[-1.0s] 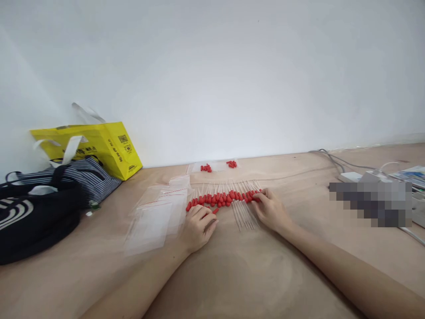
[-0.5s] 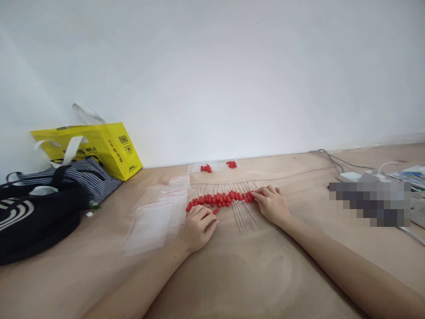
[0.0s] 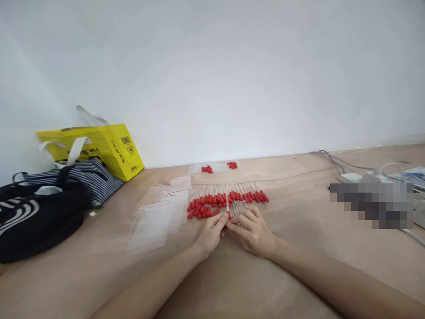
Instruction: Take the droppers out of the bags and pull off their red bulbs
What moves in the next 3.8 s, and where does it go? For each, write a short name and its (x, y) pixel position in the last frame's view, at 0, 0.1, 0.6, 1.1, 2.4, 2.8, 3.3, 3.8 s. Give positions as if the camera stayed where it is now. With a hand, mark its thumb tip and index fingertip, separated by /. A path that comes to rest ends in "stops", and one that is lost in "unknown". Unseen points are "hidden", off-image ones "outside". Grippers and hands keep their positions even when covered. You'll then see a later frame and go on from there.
clear dropper tube: (227, 202) (224, 201) (234, 221) (236, 224) (235, 232) (235, 232) (252, 215) (255, 218)
red rubber bulb: (229, 215) (226, 216) (226, 222) (228, 224) (227, 233) (228, 234) (219, 225) (190, 209)
left hand: (229, 213)/(231, 230) (229, 212)/(230, 227) (226, 224)/(226, 223) (228, 226)/(231, 220) (224, 233)/(229, 235) (225, 234)/(227, 236) (214, 225)/(217, 224) (195, 211)/(192, 206)
right hand: (236, 228)/(226, 226) (236, 229)/(225, 226) (238, 220)/(230, 215) (237, 222)/(230, 220) (239, 231)/(237, 229) (240, 231)/(238, 229) (252, 213)/(247, 210) (258, 210)/(253, 211)

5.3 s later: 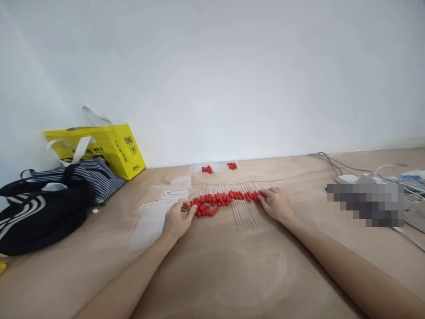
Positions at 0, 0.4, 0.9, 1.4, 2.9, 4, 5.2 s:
clear dropper tube: (257, 188) (248, 199) (227, 196) (234, 217) (232, 221) (247, 214) hidden
red rubber bulb: (263, 195) (246, 200) (221, 207) (227, 218) (225, 221) (201, 210) hidden
left hand: (193, 207)/(189, 209) (216, 215)/(218, 219) (226, 207)/(226, 211) (224, 221)/(224, 222) (218, 221)/(223, 225) (209, 208)/(206, 209) (226, 214)/(227, 218)
right hand: (261, 196)/(259, 194) (251, 206)/(246, 199) (241, 220)/(232, 215) (241, 216)/(230, 213) (244, 217)/(239, 220) (246, 210)/(241, 210) (252, 200)/(249, 199)

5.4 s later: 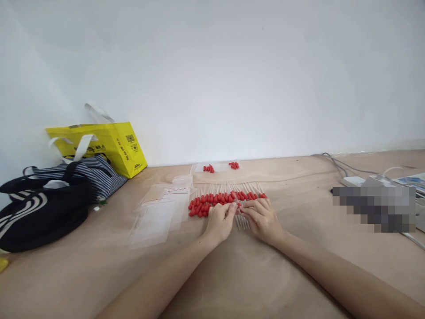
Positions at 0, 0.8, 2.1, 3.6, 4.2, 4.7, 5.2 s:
clear dropper tube: (237, 203) (227, 217) (229, 226) (230, 212) hidden hidden hidden
red rubber bulb: (240, 210) (219, 219) (221, 227) (194, 211) hidden hidden hidden
clear dropper tube: hidden hidden hidden hidden hidden (260, 189) (224, 195)
red rubber bulb: hidden hidden hidden hidden hidden (265, 197) (231, 208)
left hand: (236, 206)/(239, 214) (218, 220)/(223, 218) (217, 226)/(223, 229) (200, 209)/(198, 210) (198, 208)/(197, 207) (210, 219)/(213, 219) (232, 208)/(235, 217)
right hand: (244, 212)/(241, 211) (236, 216)/(230, 212) (237, 224)/(234, 225) (230, 218)/(230, 214) (254, 192)/(257, 190) (262, 194)/(263, 189) (233, 212)/(233, 214)

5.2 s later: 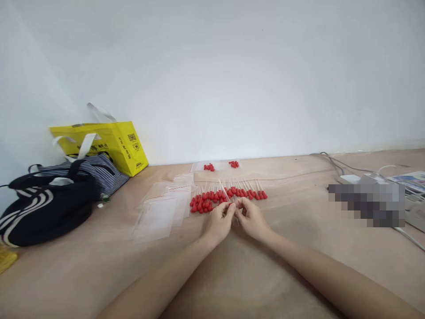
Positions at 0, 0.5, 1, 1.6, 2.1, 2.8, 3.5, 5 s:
clear dropper tube: (224, 191) (229, 213) (230, 217) (230, 222) (229, 223) (237, 209) (231, 208) hidden
red rubber bulb: (231, 204) (219, 215) (223, 217) (223, 223) (221, 224) (200, 206) hidden hidden
left hand: (232, 204)/(235, 213) (221, 216)/(220, 217) (225, 217)/(228, 210) (224, 223)/(223, 223) (222, 224)/(222, 225) (203, 210)/(209, 195) (222, 211)/(218, 209) (227, 212)/(227, 208)
right hand: (233, 208)/(233, 210) (241, 218)/(236, 209) (236, 217)/(227, 214) (239, 220)/(232, 222) (240, 221)/(233, 222) (243, 210)/(237, 208) (232, 209)/(231, 206) (242, 189)/(241, 190)

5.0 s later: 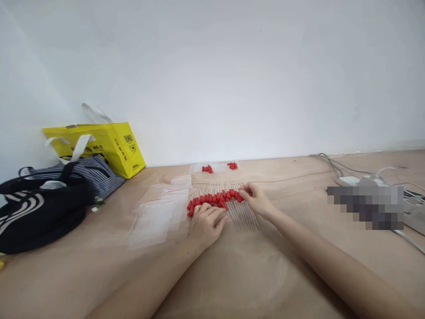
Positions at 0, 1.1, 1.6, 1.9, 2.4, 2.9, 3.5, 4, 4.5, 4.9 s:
clear dropper tube: (242, 187) (229, 220) (231, 223) (230, 226) (246, 214) (240, 214) hidden hidden hidden hidden
red rubber bulb: (247, 191) (223, 221) (225, 224) (223, 226) (196, 210) hidden hidden hidden hidden hidden
left hand: (226, 217)/(226, 212) (223, 221)/(227, 216) (224, 225)/(224, 222) (220, 225)/(221, 226) (199, 213)/(206, 203) (217, 209)/(214, 210) (221, 206)/(223, 201) (221, 208)/(223, 209) (223, 212)/(223, 214) (221, 217)/(222, 219)
right hand: (241, 192)/(239, 193) (235, 221)/(227, 219) (237, 224)/(228, 223) (239, 225)/(230, 223) (250, 212)/(239, 203) (241, 209)/(236, 211) (242, 203)/(240, 204) (256, 195)/(259, 193) (259, 193)/(257, 193) (258, 204)/(255, 203)

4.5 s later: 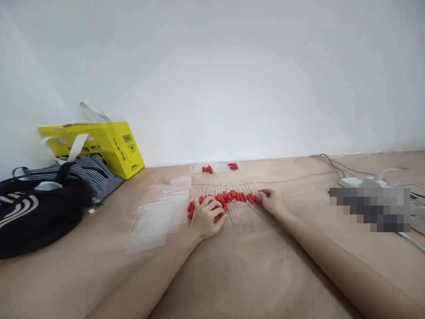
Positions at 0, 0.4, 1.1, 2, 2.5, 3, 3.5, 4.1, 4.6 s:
clear dropper tube: (256, 184) (251, 193) (243, 213) (232, 220) (232, 224) (231, 225) (240, 214) (230, 213) (225, 209)
red rubber bulb: (262, 194) (262, 204) (233, 215) (225, 221) (225, 224) (224, 225) (200, 211) (188, 208) (188, 208)
left hand: (224, 214)/(225, 216) (223, 219)/(223, 222) (237, 223)/(238, 213) (225, 222)/(229, 217) (224, 225)/(226, 224) (222, 226)/(228, 223) (203, 214)/(210, 208) (195, 207)/(190, 208) (193, 205)/(191, 209)
right hand: (261, 194)/(258, 194) (260, 205)/(256, 204) (237, 216)/(237, 214) (238, 220)/(230, 217) (238, 222)/(232, 223) (238, 223)/(233, 224) (246, 214)/(234, 207) (237, 221)/(225, 212) (233, 217)/(223, 212)

